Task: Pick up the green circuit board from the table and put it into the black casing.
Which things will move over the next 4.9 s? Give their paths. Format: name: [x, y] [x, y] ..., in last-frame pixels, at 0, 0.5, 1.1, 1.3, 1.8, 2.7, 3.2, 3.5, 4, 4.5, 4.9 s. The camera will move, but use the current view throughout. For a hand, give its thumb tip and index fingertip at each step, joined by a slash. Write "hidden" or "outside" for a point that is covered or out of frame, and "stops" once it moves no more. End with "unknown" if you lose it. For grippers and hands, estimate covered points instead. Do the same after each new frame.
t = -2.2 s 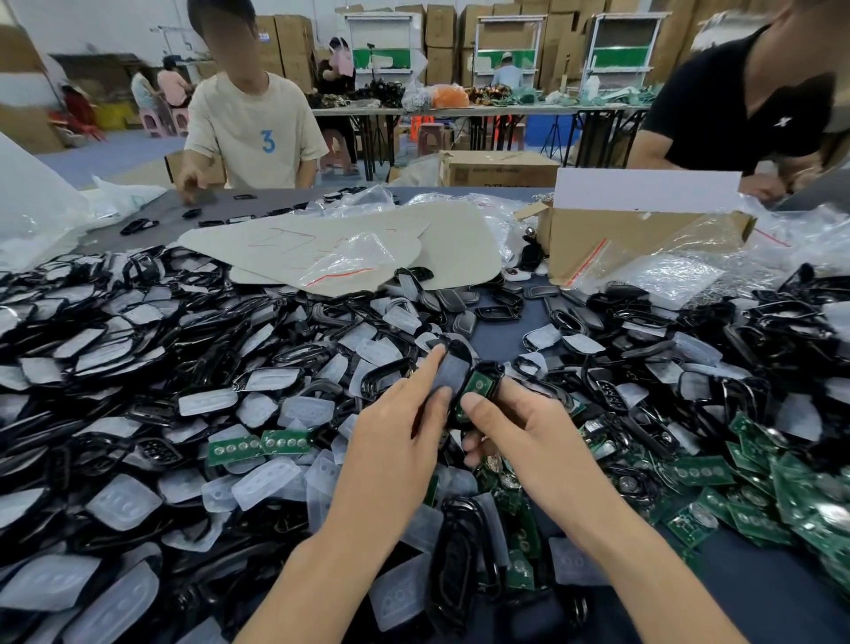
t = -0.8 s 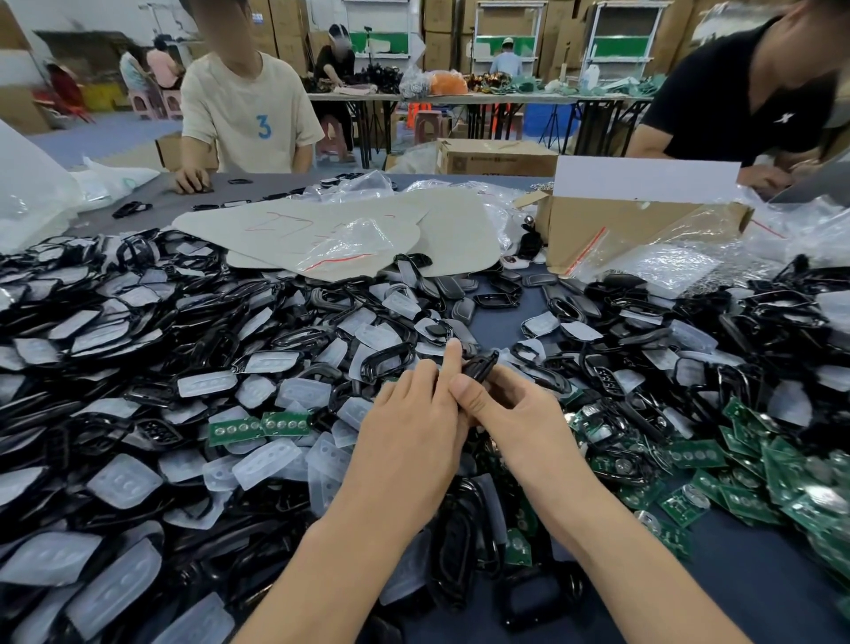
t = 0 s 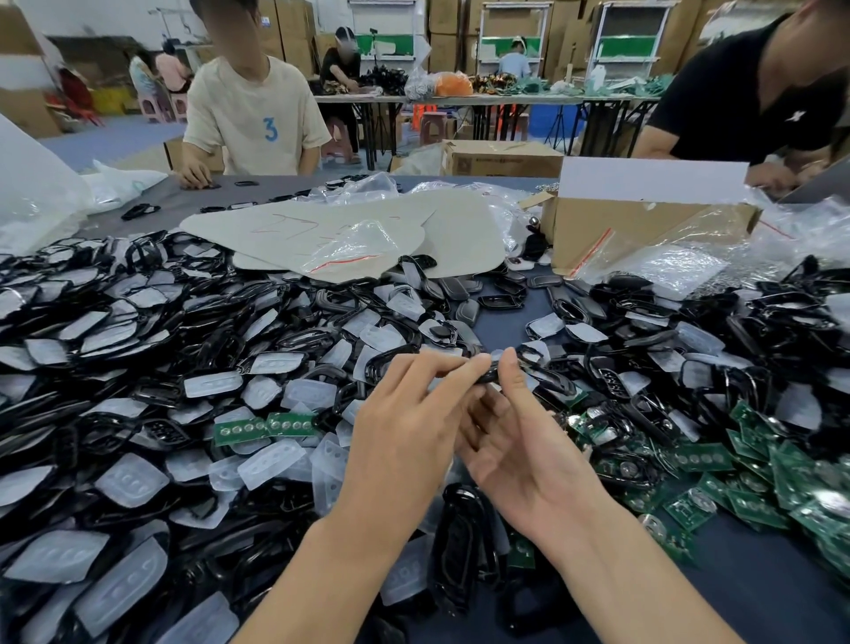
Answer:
black casing half with green circuit board: [489, 372] [487, 370] [483, 365] [478, 372] [477, 372] [476, 374] [477, 375] [473, 369] [478, 377] [460, 376] [480, 372]
left hand: [468, 377]/[479, 350] [444, 382]/[475, 353] [450, 361]/[488, 382] [447, 362]/[489, 378] [450, 359]/[477, 346] [468, 370]/[474, 335] [451, 371]/[473, 348] [446, 363]/[469, 342] [452, 371]/[473, 354] [425, 348]/[445, 354] [472, 378]/[487, 341]
right hand: [505, 353]/[448, 369] [507, 349]/[465, 376] [453, 390]/[461, 348] [448, 399]/[452, 353] [481, 367]/[469, 350] [482, 375]/[474, 363] [471, 380]/[471, 364] [471, 370]/[469, 349] [472, 386]/[474, 364] [445, 394]/[448, 350] [481, 374]/[474, 362]

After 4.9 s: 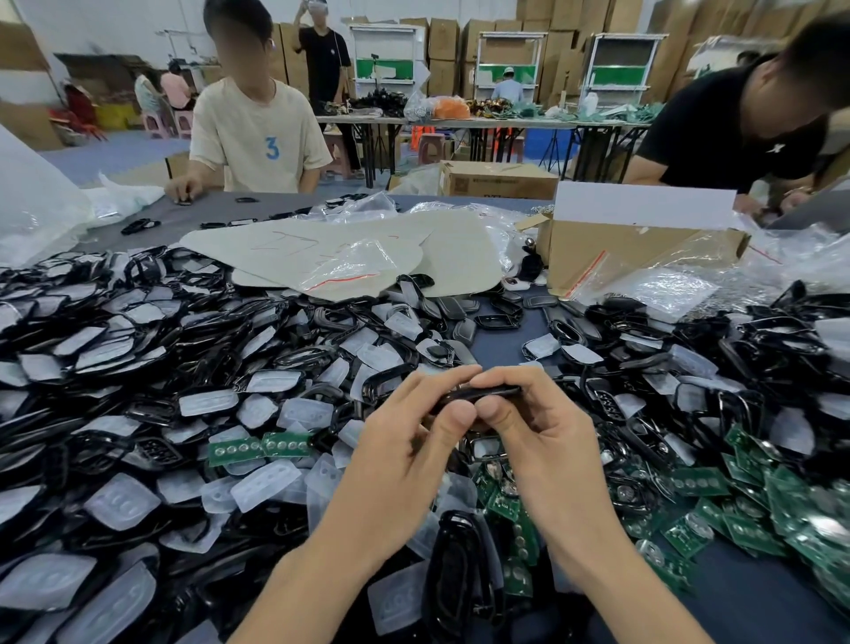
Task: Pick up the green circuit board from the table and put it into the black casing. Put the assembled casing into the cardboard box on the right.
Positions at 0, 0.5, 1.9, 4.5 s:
black casing half with green circuit board: [478, 394] [469, 414] [456, 415] hidden
left hand: [470, 400]/[485, 363] [441, 437]/[464, 379] [431, 443]/[451, 396] outside
right hand: [479, 396]/[472, 384] [452, 416]/[449, 402] [451, 425]/[443, 376] outside

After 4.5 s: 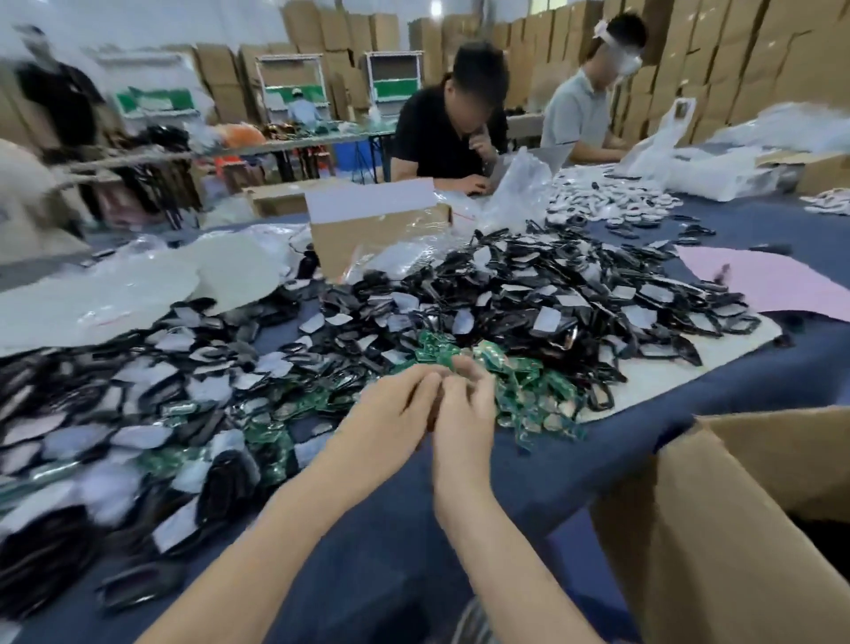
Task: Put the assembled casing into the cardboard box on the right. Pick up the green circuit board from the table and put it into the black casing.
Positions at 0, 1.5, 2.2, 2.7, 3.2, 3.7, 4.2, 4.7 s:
black casing half with grey button pad: hidden hidden hidden outside outside [124, 385] [238, 452] [299, 509]
left hand: [437, 376]/[465, 375] [142, 402]/[158, 403] outside outside outside [126, 379]/[127, 375] [230, 466]/[239, 435] [289, 516]/[303, 489]
right hand: [455, 367]/[448, 350] [143, 329]/[125, 335] [96, 350]/[80, 357] [88, 360]/[72, 369] [73, 350]/[53, 356] [121, 377]/[115, 370] [247, 441]/[233, 428] [311, 433]/[310, 450]

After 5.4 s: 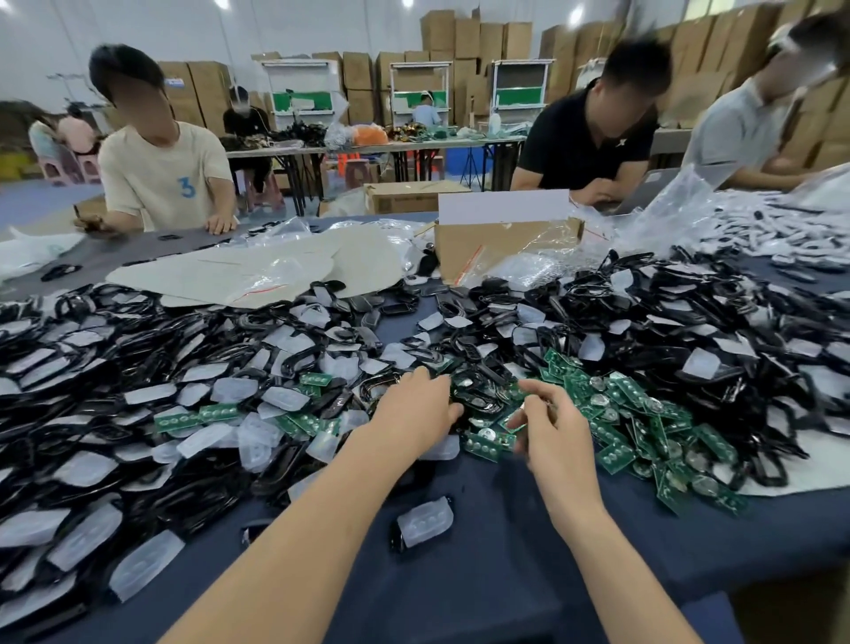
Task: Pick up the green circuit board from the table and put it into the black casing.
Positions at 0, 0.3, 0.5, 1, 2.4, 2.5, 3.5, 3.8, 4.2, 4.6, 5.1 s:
green circuit board: hidden hidden [458, 385] hidden hidden hidden [394, 310] [389, 290] [298, 322] [323, 341] [343, 349]
black casing shell: hidden hidden hidden hidden [401, 293] [401, 295] [399, 312] [398, 321] [388, 334] [364, 349] [359, 344]
left hand: [458, 401]/[441, 386] [456, 398]/[453, 379] [448, 388]/[455, 373] [406, 377]/[410, 371] [382, 289]/[383, 301] [384, 292]/[384, 304] [388, 286]/[388, 304] [378, 275]/[390, 294] [301, 317]/[314, 333] [329, 343]/[333, 323] [342, 346]/[335, 337]
right hand: [530, 399]/[514, 383] [526, 381]/[512, 363] [504, 358]/[490, 341] [395, 304]/[390, 303] [392, 297]/[399, 287] [393, 300]/[400, 290] [404, 305]/[396, 292] [391, 306]/[370, 307] [391, 343]/[385, 328] [374, 358]/[364, 332] [366, 358]/[353, 333]

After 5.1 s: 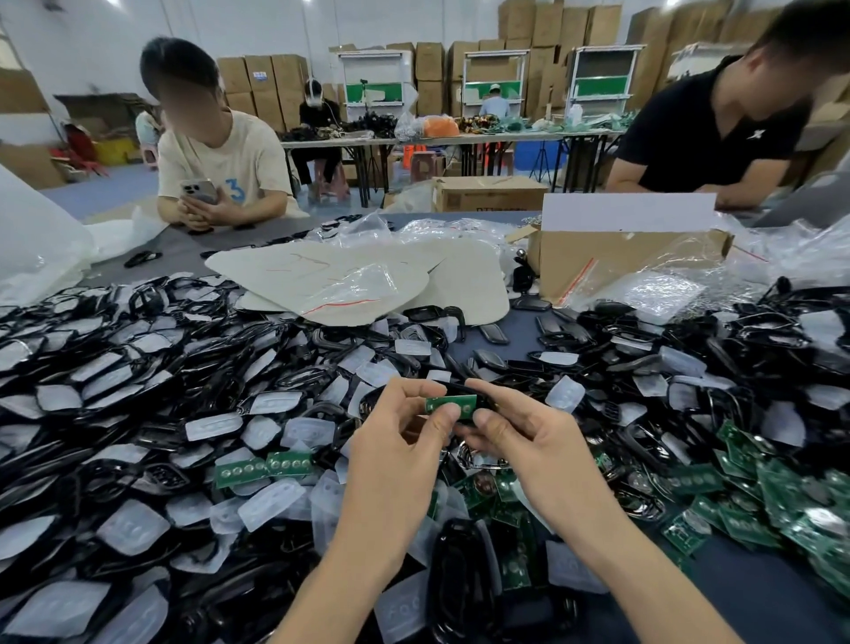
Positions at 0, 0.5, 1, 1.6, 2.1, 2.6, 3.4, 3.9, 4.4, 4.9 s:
black casing half with grey button pad: hidden hidden hidden outside outside [500, 416] [474, 410] [448, 390] [449, 393] [467, 399]
green circuit board: [452, 406] [452, 405] [451, 398] [533, 359] [582, 399] [546, 410] [526, 405] [502, 415] stops
black casing shell: [470, 397] [459, 394] [452, 394] [537, 361] [584, 392] [551, 400] [525, 401] [499, 413] stops
left hand: [452, 403]/[448, 394] [454, 404]/[439, 389] [457, 400]/[425, 370] [468, 409]/[476, 420] outside [508, 421]/[523, 390] [482, 412]/[482, 382] [459, 390]/[460, 411] [457, 391]/[469, 402] [468, 405]/[460, 372]
right hand: [477, 416]/[465, 384] [472, 416]/[459, 384] [469, 417]/[457, 384] [541, 364]/[537, 360] [600, 366]/[577, 361] [554, 369]/[526, 369] [493, 394]/[494, 404] [474, 412]/[467, 417] [492, 404]/[482, 383] [489, 404]/[479, 382]

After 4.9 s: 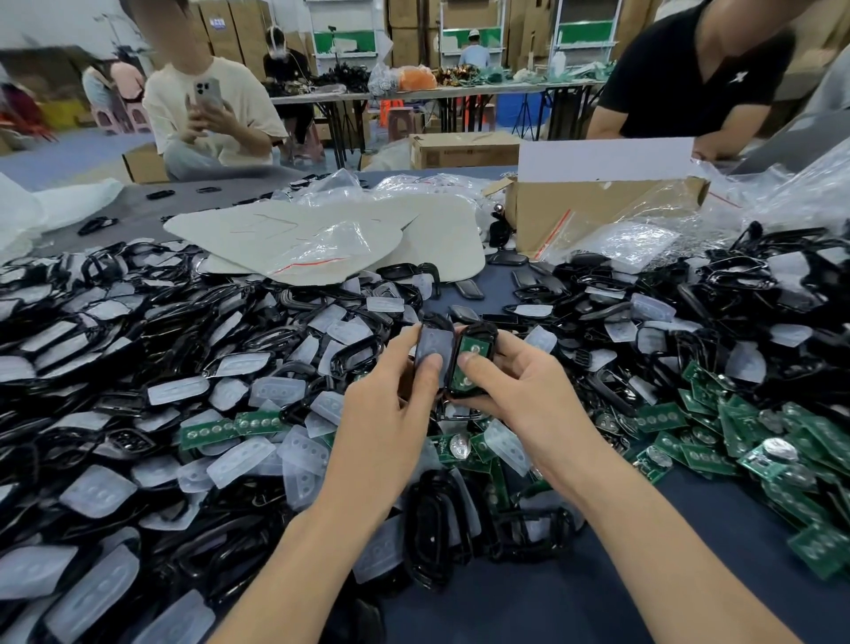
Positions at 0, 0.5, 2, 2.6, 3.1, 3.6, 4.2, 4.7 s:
black casing shell: [473, 357] [457, 359] [453, 365] [476, 355] [465, 356] [470, 357] [466, 340] [458, 351]
left hand: [435, 354]/[429, 323] [435, 362]/[423, 311] [448, 379]/[425, 339] [443, 379]/[466, 338] [449, 375]/[456, 332] [436, 376]/[459, 339] [438, 350]/[476, 378] [418, 341]/[447, 353]
right hand: [458, 353]/[446, 331] [452, 365]/[431, 348] [450, 354]/[458, 332] [458, 353]/[461, 339] [461, 350]/[459, 334] [460, 350]/[457, 335] [450, 352]/[473, 309] [443, 352]/[450, 310]

